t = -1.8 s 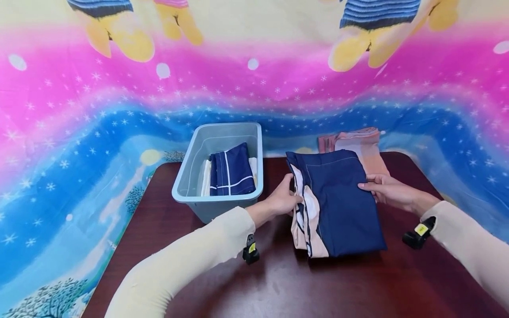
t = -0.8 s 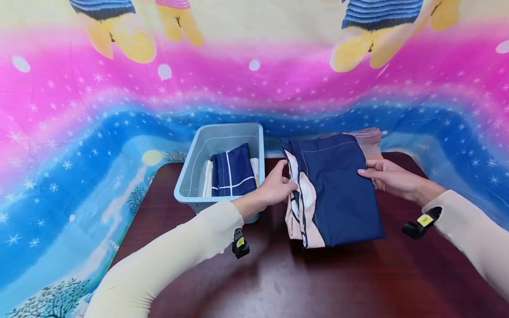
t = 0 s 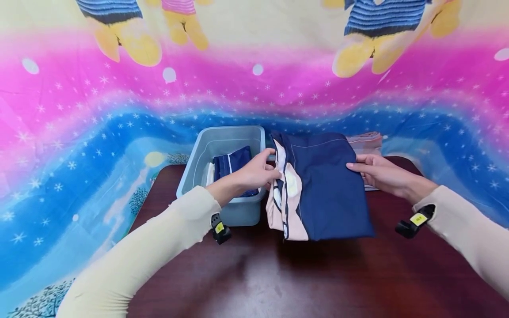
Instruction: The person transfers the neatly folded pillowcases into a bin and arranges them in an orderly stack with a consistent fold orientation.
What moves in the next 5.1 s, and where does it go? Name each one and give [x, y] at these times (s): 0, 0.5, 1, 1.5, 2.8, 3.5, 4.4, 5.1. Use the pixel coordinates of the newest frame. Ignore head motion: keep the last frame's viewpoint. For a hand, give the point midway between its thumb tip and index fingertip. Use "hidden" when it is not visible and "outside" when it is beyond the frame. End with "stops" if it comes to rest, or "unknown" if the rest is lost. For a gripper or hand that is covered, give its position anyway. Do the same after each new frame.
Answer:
navy pillowcase with cartoon print: [318, 185] [301, 179] [283, 176] [270, 173] [242, 163] [230, 157] [227, 163] [228, 165]
left hand: [282, 161] [265, 153] [248, 152] [238, 150] [212, 139] [201, 132] [201, 140] [206, 148]
right hand: [346, 165] [331, 156] [315, 153] [303, 151] [275, 141] [270, 130] [257, 142] [254, 146]

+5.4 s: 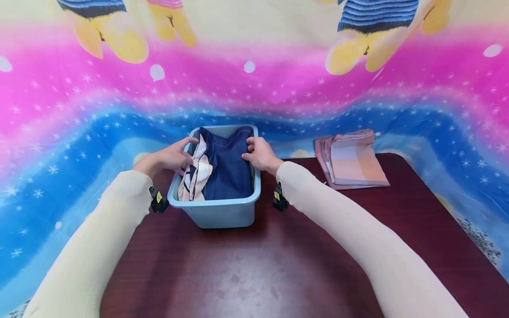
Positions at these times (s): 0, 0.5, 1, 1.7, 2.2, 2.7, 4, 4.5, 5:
navy pillowcase with cartoon print: [220, 165] [224, 167] [225, 168] [226, 169] [227, 169] [228, 176] [234, 172] stops
left hand: [198, 149] [199, 152] [201, 155] [202, 157] [202, 157] [202, 161] [204, 157] [211, 159] [223, 167]
right hand: [246, 146] [246, 152] [249, 157] [248, 158] [247, 158] [246, 155] [247, 156] [257, 160] [269, 167]

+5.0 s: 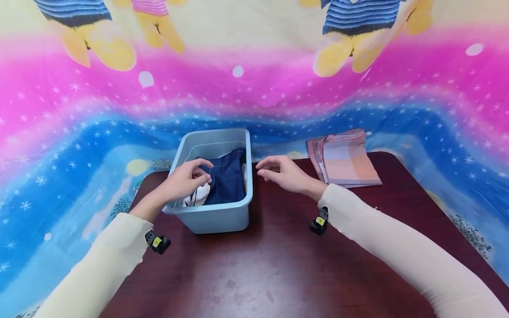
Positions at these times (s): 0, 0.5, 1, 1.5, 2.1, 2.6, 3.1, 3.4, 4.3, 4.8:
left hand: [213, 171] [226, 177] [246, 185] [265, 184] [292, 183] [303, 188] [302, 195] [299, 197] [290, 200] [288, 201]
right hand: [260, 170] [276, 174] [293, 178] [302, 175] [311, 170] [318, 171] [328, 174] [335, 175] [337, 181] [336, 185]

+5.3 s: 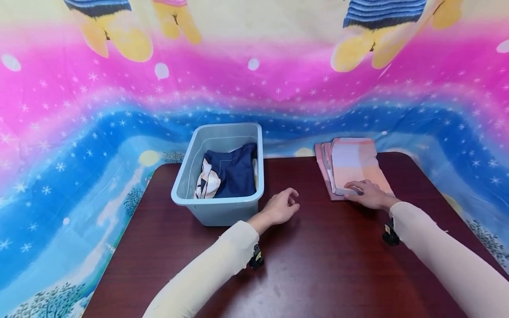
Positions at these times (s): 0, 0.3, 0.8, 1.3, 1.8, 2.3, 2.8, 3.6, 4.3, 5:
pink plaid pillowcase: [352, 169] [352, 169] [352, 169] [352, 169] [336, 189] stops
left hand: [301, 200] [301, 202] [303, 205] [303, 207] [301, 209] [308, 205] [314, 209] [315, 210] [313, 208] [315, 199]
right hand: [348, 192] [346, 197] [343, 205] [339, 210] [338, 216] [353, 192] [371, 186] [357, 190] [358, 195] [355, 195]

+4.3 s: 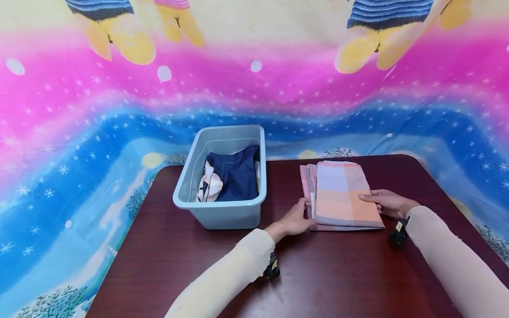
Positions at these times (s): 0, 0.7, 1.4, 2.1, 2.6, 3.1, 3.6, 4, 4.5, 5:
left hand: [317, 212] [319, 203] [312, 202] [317, 207] stops

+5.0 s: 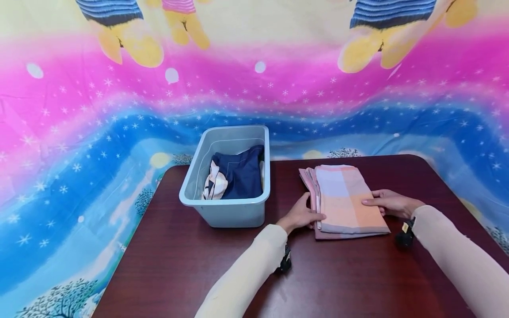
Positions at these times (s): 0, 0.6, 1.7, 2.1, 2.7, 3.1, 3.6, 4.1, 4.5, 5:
pink plaid pillowcase: [343, 201] [343, 201] [344, 201] [340, 200] [342, 196] [342, 194] [342, 190] [343, 183] [339, 178] [321, 174]
left hand: [322, 204] [322, 202] [322, 202] [318, 202] [317, 200] [315, 198] [316, 193] [314, 186] [309, 179] [289, 173]
right hand: [365, 201] [364, 201] [365, 200] [362, 197] [364, 194] [364, 190] [368, 188] [369, 180] [367, 173] [349, 167]

